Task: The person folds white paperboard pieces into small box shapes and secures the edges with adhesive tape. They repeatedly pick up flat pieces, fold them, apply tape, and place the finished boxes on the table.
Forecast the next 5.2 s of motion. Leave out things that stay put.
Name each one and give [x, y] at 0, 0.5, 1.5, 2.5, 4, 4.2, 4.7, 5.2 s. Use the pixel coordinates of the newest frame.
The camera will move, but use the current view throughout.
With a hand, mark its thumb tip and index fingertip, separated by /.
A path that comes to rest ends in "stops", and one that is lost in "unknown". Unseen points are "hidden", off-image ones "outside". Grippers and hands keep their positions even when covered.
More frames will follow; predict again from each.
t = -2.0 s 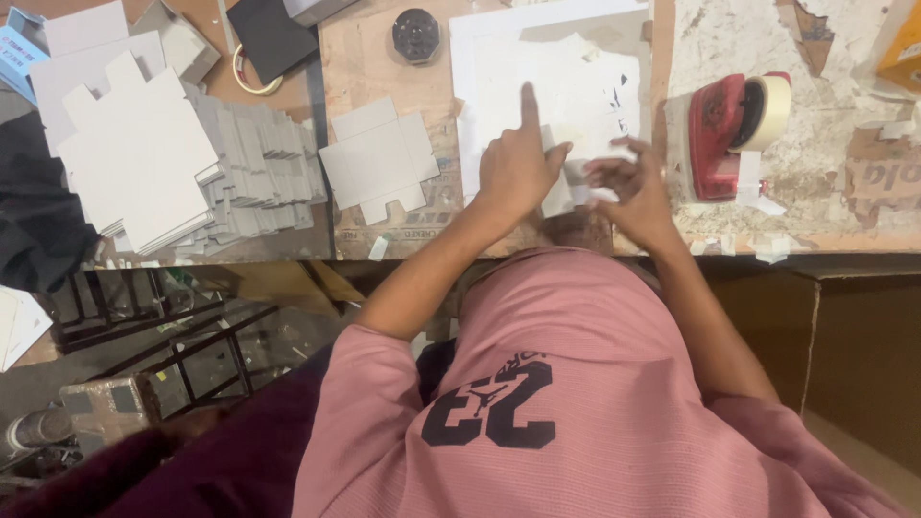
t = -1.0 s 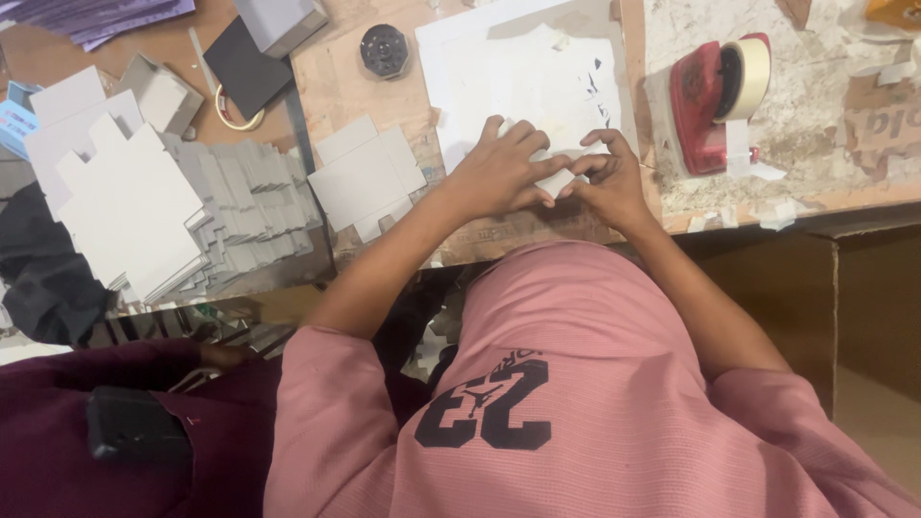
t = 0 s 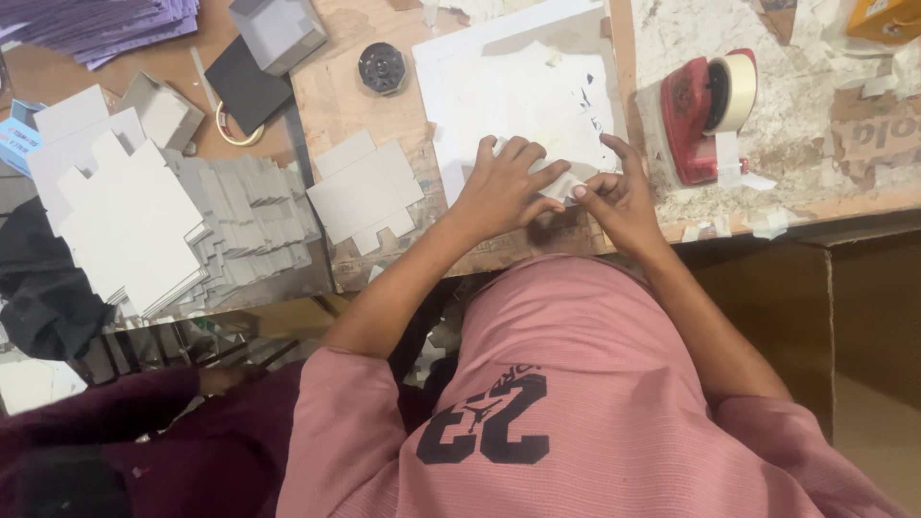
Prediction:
white paperboard box piece: [544, 177] [546, 166] [532, 154] [548, 168] [545, 168] [545, 168] [539, 167] [530, 151]
left hand: [561, 211]/[564, 162] [558, 207]/[565, 158] [536, 203]/[537, 192] [557, 202]/[565, 143] [558, 193]/[560, 146] [558, 194]/[560, 146] [556, 194]/[555, 148] [541, 168]/[524, 155]
right hand: [579, 190]/[603, 138] [566, 189]/[576, 161] [562, 216]/[553, 192] [577, 182]/[574, 179] [563, 176]/[575, 169] [565, 170]/[579, 166] [559, 163]/[578, 160] [553, 206]/[583, 141]

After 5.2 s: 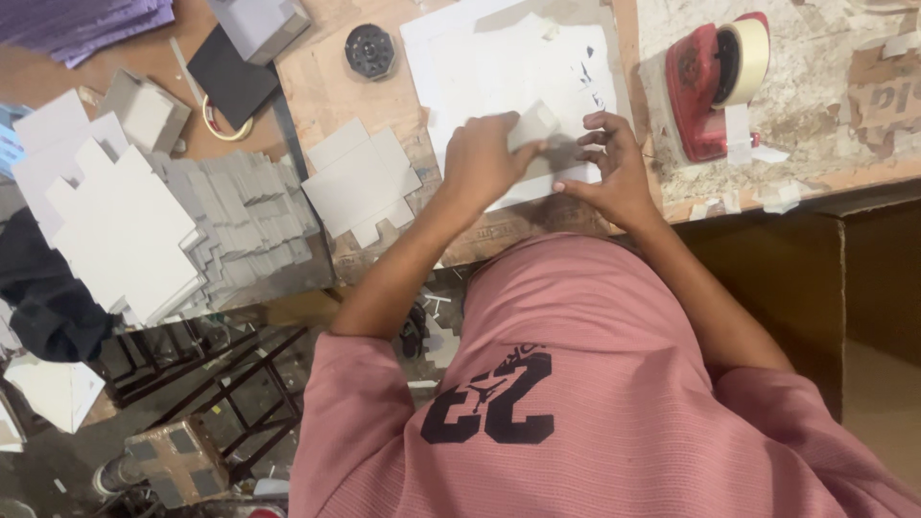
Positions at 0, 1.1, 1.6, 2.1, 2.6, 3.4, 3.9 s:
white paperboard box piece: [530, 132] [546, 149] [538, 144] stops
left hand: [541, 150]/[523, 137] [545, 177]/[546, 127] [551, 173]/[543, 122] [550, 171]/[542, 127] stops
right hand: [554, 189]/[584, 120] [579, 155]/[577, 144] [575, 143]/[576, 146] [599, 152]/[608, 154] [603, 157]/[630, 151] [741, 127]/[737, 128] [729, 167]/[754, 170]

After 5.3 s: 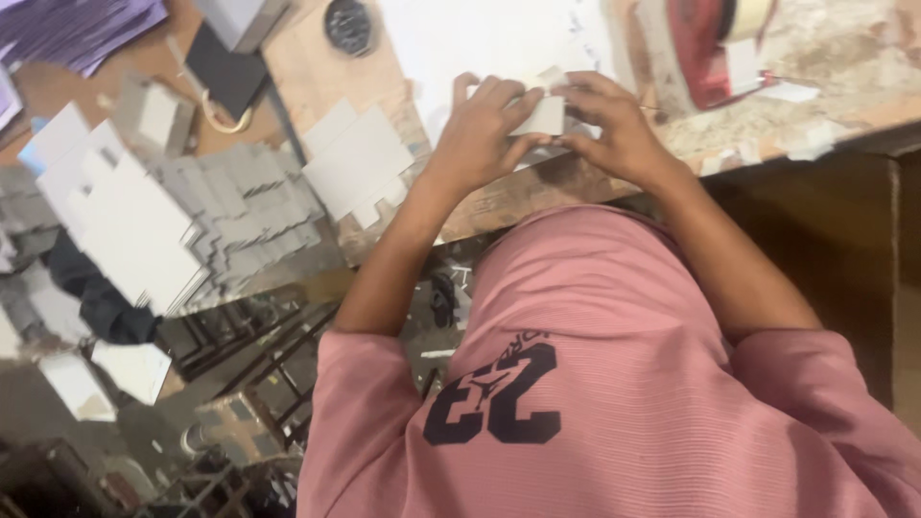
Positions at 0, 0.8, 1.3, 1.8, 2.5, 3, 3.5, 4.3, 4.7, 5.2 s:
white paperboard box piece: [537, 115] [540, 130] [542, 125] [547, 126] [554, 155] [583, 146] [566, 147] [573, 104] [591, 127] [574, 145]
strip of masking tape: [553, 81] [598, 98] [580, 115] [567, 115] hidden hidden hidden hidden hidden hidden
left hand: [549, 142]/[546, 91] [551, 152]/[544, 104] [555, 148]/[551, 97] [556, 148]/[552, 96] [555, 124]/[503, 92] [584, 161]/[595, 119] [577, 165]/[575, 123] [551, 148]/[557, 104] [555, 189]/[608, 147] [575, 177]/[581, 116]
right hand: [569, 142]/[557, 95] [597, 123]/[621, 59] [572, 123]/[596, 69] [565, 119]/[552, 97] [574, 206]/[570, 178] [598, 168]/[593, 155] [593, 152]/[600, 134] [612, 112]/[599, 76] [577, 96]/[566, 79] [613, 136]/[603, 128]

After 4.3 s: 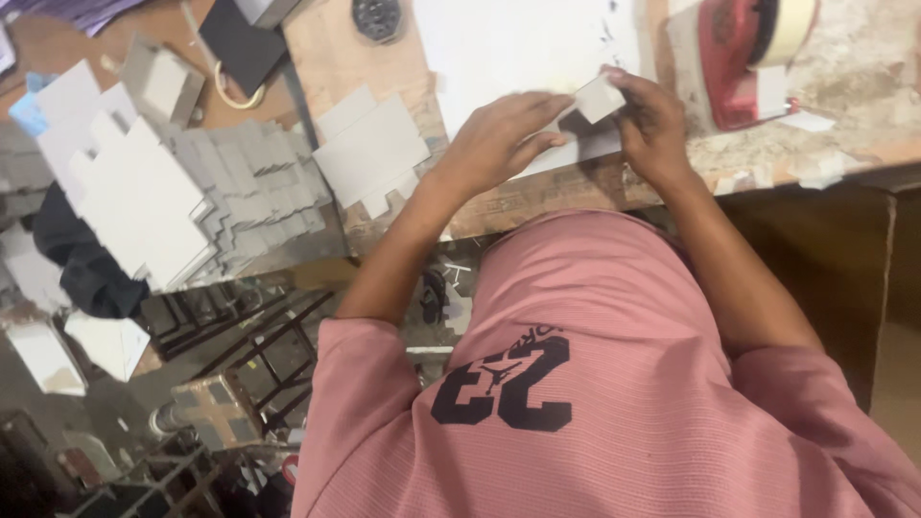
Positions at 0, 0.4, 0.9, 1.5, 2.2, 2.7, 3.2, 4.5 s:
white paperboard box piece: [587, 107] [603, 131] [585, 147] [579, 140] [575, 146] [704, 107] hidden hidden
white paperboard box piece: [141, 201] [141, 201] [141, 201] [141, 201] [141, 201] [141, 201] [141, 201] [138, 236]
left hand: [562, 146]/[571, 104] [563, 188]/[619, 149] [584, 178]/[594, 118] [587, 167]/[591, 112] [588, 178]/[593, 123] [512, 82]/[536, 49] [525, 84]/[542, 70] [256, 217]/[186, 148]
right hand: [623, 119]/[614, 82] [590, 101]/[581, 83] [623, 142]/[613, 134] [610, 145]/[608, 119] [596, 149]/[586, 136] [772, 133]/[759, 112] outside [769, 94]/[774, 81]

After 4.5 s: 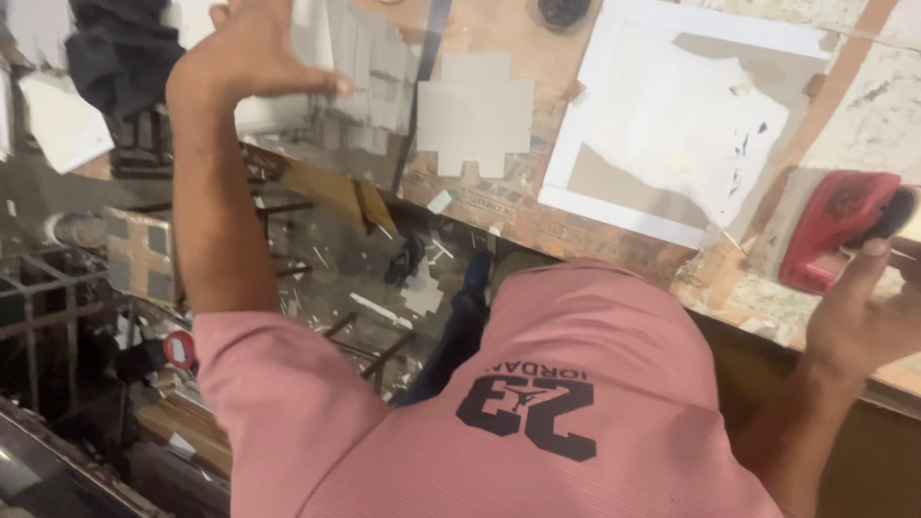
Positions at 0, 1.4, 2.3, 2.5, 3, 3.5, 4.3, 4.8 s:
white paperboard box piece: [273, 50] [673, 112] [668, 141] [667, 154] [687, 146] [679, 149] [697, 174] [700, 179]
left hand: [338, 94]/outside [675, 96]/outside [637, 116]/[657, 111] [655, 135]/[693, 110] [630, 113]/[652, 80] [637, 170]/[646, 105] [672, 197]/[705, 149] [671, 199]/[703, 152]
right hand: [876, 247]/[886, 239] [663, 163]/[691, 120] [684, 169]/[707, 122] [679, 163]/[705, 119] [718, 141]/[739, 109] [689, 176]/[699, 148] [670, 172]/[694, 148] [664, 182]/[696, 149]

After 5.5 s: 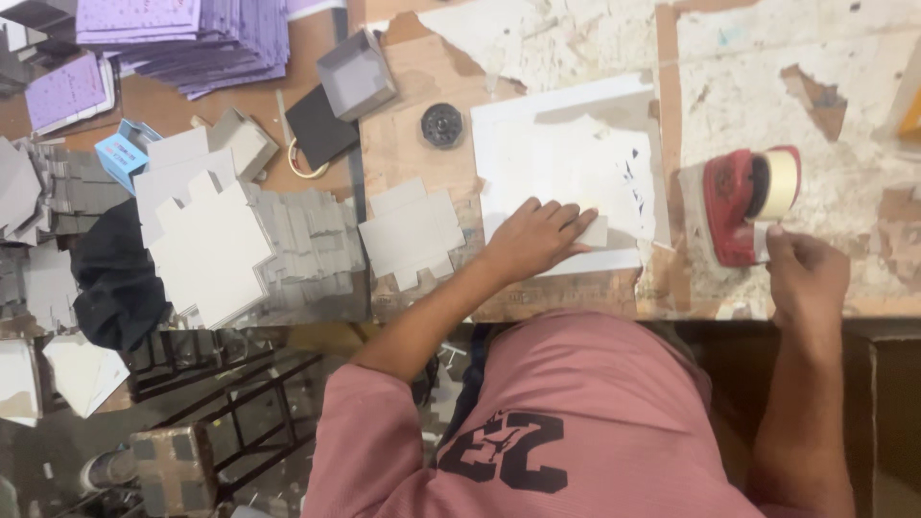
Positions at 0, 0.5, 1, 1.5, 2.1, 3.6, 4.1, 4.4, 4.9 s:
strip of masking tape: [764, 239] [770, 242] [768, 253] [761, 250] [755, 248] [597, 219] [595, 225] [597, 231] hidden
left hand: [586, 250]/[593, 210] [580, 252]/[586, 214] [578, 260]/[582, 221] [580, 250]/[584, 211] [586, 249]/[588, 210] [583, 251]/[588, 211] [585, 253]/[588, 212] [587, 252]/[590, 212] [575, 214]/[547, 201]
right hand: [779, 231]/[772, 242] [771, 260]/[806, 252] [770, 281]/[794, 292] [758, 278]/[782, 295] [757, 275]/[780, 291] [606, 229]/[626, 205] [591, 231]/[597, 219] [602, 230]/[606, 224] [584, 307]/[583, 275]

